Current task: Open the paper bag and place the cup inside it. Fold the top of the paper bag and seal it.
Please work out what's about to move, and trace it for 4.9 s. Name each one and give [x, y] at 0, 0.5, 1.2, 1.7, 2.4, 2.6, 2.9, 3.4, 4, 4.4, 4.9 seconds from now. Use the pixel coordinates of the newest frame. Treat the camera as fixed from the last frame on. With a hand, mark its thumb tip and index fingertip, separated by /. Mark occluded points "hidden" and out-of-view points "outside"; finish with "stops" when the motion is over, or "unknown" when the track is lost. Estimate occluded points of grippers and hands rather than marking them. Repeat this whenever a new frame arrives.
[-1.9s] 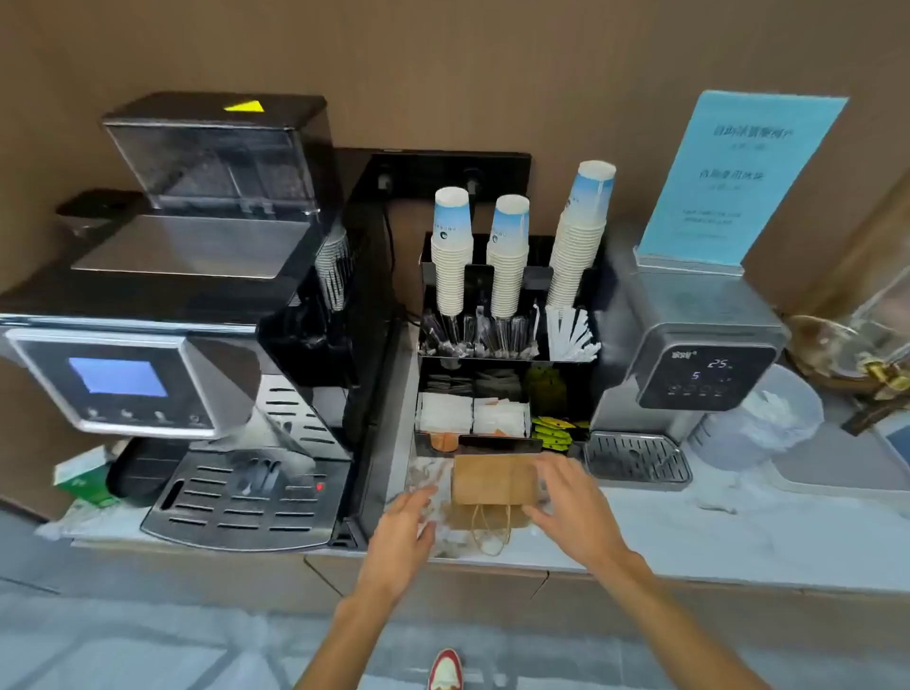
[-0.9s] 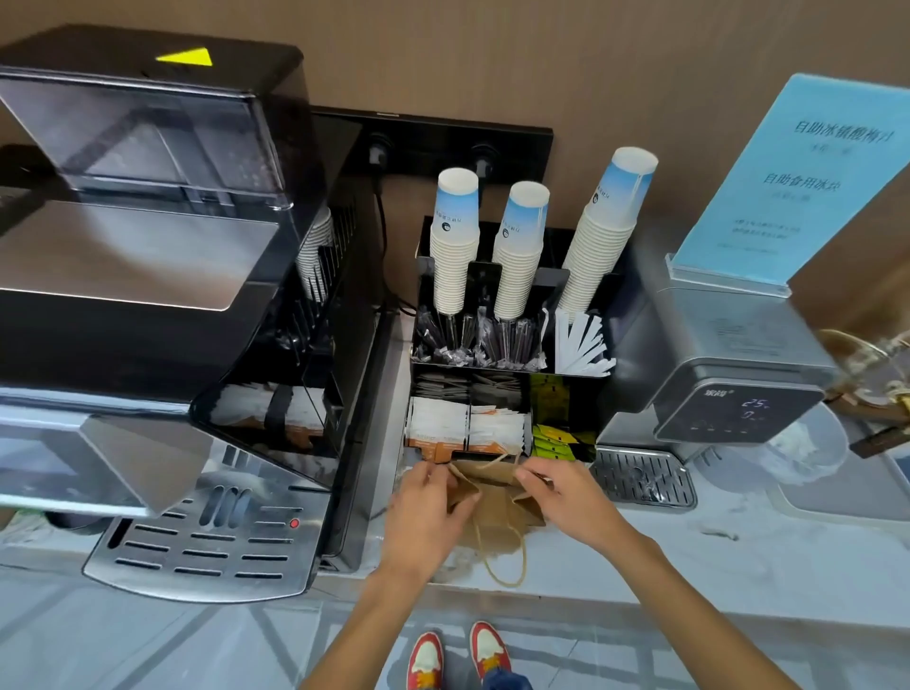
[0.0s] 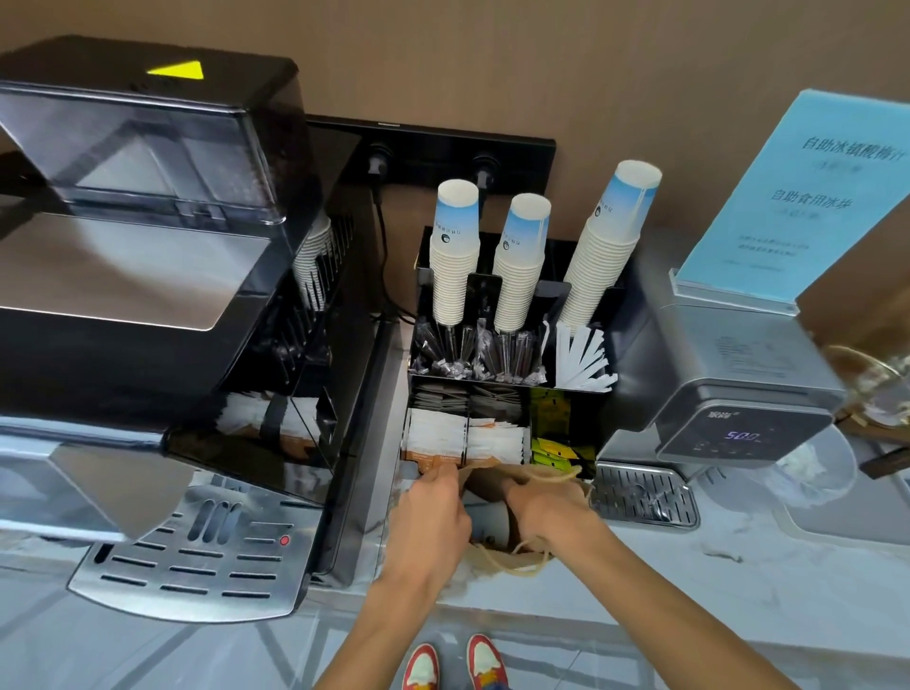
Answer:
brown paper bag: [509, 519] [513, 536] [524, 527] [528, 524] [523, 519] [520, 516] [522, 512] [517, 509] [518, 527] [509, 539] [506, 544]
blue and white paper cup: [488, 521] [492, 545] [497, 547] [512, 513] [502, 526] [509, 514] [509, 514] [509, 514] [509, 514] hidden hidden
left hand: [442, 498]/[453, 492] [441, 510]/[458, 497] [448, 529]/[462, 521] [451, 519]/[460, 514] [466, 510]/[460, 510] [476, 498]/[465, 502] [494, 479]/[473, 498] [487, 492]/[470, 459] [475, 451]/[499, 478] [489, 540]/[495, 507] [503, 525]/[506, 515]
right hand: [525, 530]/[504, 490] [528, 590]/[471, 497] [503, 529]/[493, 513] [487, 537]/[476, 527] [495, 510]/[496, 515] [537, 482]/[529, 493] [569, 454]/[582, 474] [540, 500]/[544, 500] [567, 459]/[556, 479] [537, 557]/[531, 514] [497, 531]/[498, 512]

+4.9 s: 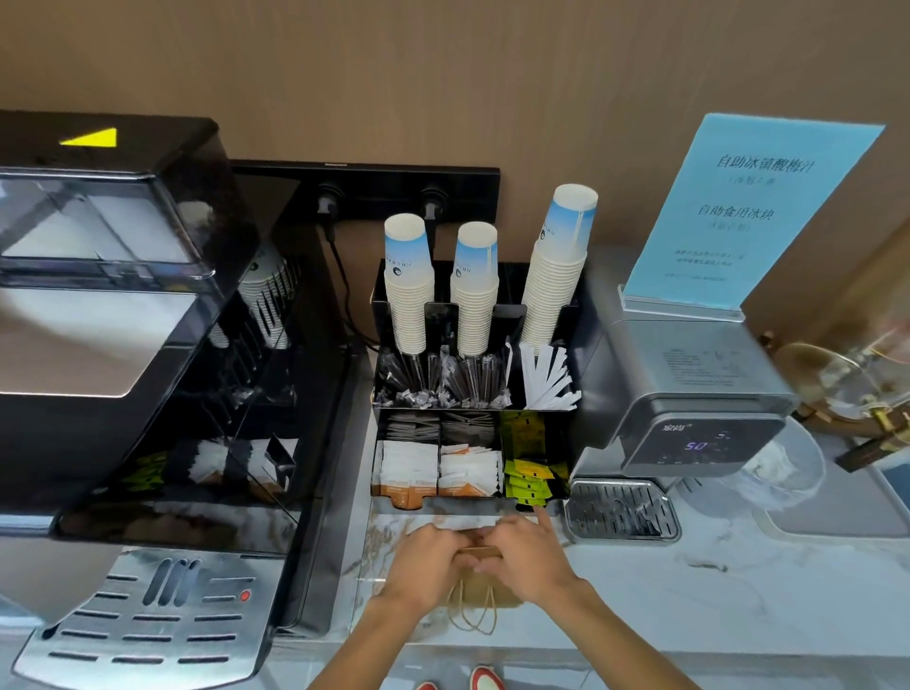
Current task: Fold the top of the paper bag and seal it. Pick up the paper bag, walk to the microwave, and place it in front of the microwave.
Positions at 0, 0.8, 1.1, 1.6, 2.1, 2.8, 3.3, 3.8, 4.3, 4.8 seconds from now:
brown paper bag: [481, 576] [474, 566] [480, 527] [500, 349] [575, 224] outside outside outside outside outside
left hand: [475, 556]/[479, 545] [444, 559]/[430, 583] [448, 499]/[412, 527] [445, 288]/[442, 319] [510, 115]/[502, 170] outside outside outside outside outside
right hand: [470, 563]/[472, 542] [508, 552]/[534, 567] [519, 503]/[544, 527] [557, 301]/[580, 339] [684, 133]/[706, 201] outside outside outside outside outside

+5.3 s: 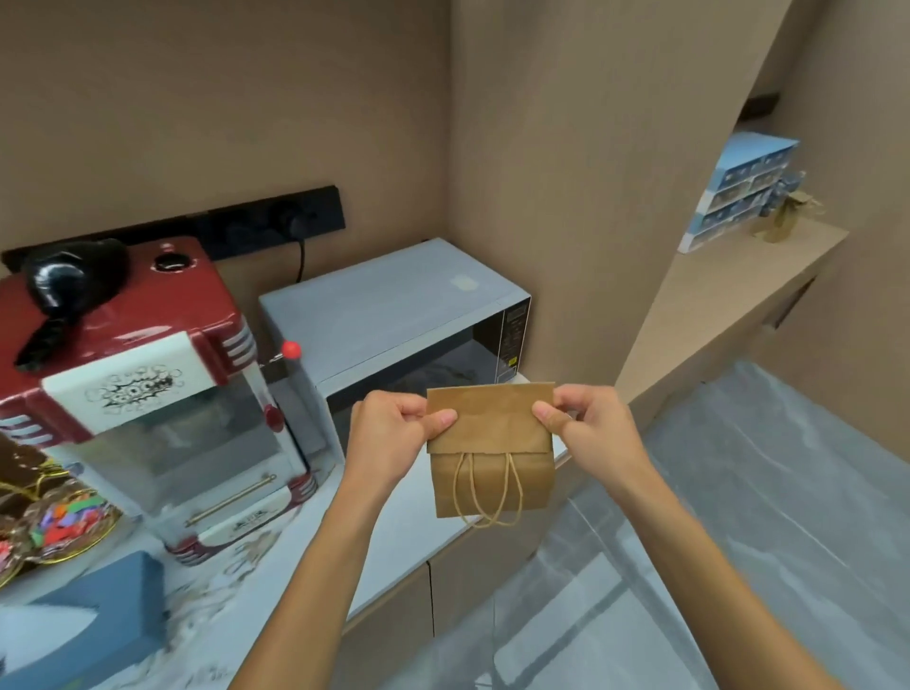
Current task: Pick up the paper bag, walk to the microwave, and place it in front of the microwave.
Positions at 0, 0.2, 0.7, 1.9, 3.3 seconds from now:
brown paper bag: [491, 448] [498, 418] [491, 413] [479, 425] [488, 416]
left hand: [456, 407]/[437, 438] [466, 397]/[451, 421] [463, 411]/[463, 416] [456, 417]/[458, 417] [458, 412]/[455, 423]
right hand: [534, 402]/[544, 427] [530, 382]/[545, 402] [508, 389]/[524, 394] [479, 406]/[479, 413] [497, 392]/[505, 396]

